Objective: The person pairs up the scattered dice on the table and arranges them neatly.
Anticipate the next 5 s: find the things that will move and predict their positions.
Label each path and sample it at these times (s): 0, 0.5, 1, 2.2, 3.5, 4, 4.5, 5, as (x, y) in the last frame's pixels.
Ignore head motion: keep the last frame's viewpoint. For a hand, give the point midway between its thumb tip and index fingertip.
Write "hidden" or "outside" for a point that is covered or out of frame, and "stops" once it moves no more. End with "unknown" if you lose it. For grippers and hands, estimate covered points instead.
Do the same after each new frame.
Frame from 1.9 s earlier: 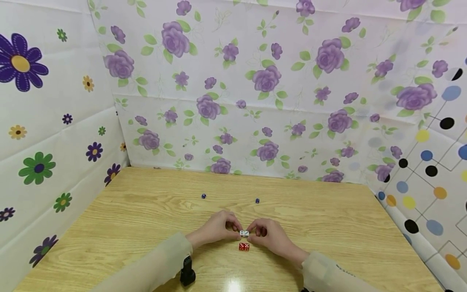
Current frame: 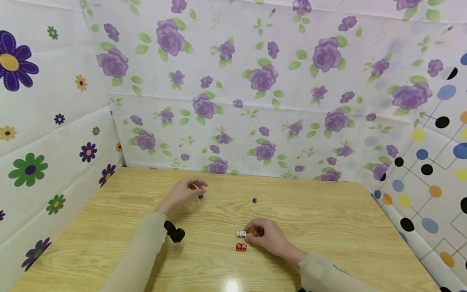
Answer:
small blue die: (201, 196) (201, 196) (201, 196) (200, 196) (204, 198) (211, 203) (216, 206) (229, 216)
left hand: (205, 188) (200, 191) (199, 194) (199, 195) (203, 197) (209, 202) (214, 205) (227, 215)

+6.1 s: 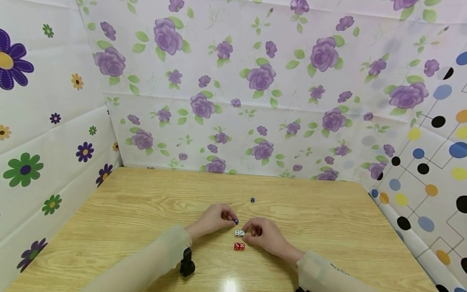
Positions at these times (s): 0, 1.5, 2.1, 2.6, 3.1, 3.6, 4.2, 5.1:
small blue die: (252, 200) (252, 200) (252, 200) (252, 200) (252, 200) (253, 201) (253, 202) (250, 213)
right hand: (239, 233) (239, 233) (240, 234) (253, 207) (252, 198) (250, 199) (250, 201) (247, 213)

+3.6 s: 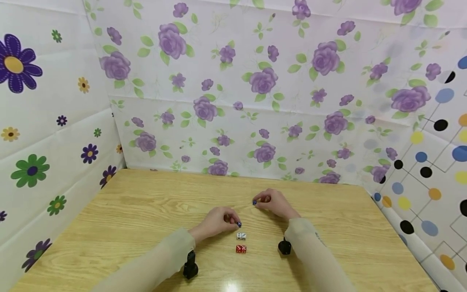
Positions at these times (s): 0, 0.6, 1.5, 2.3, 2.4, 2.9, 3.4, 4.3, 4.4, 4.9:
small blue die: (255, 203) (255, 204) (252, 216) (247, 223) stops
right hand: (251, 201) (252, 203) (249, 215) (244, 222) stops

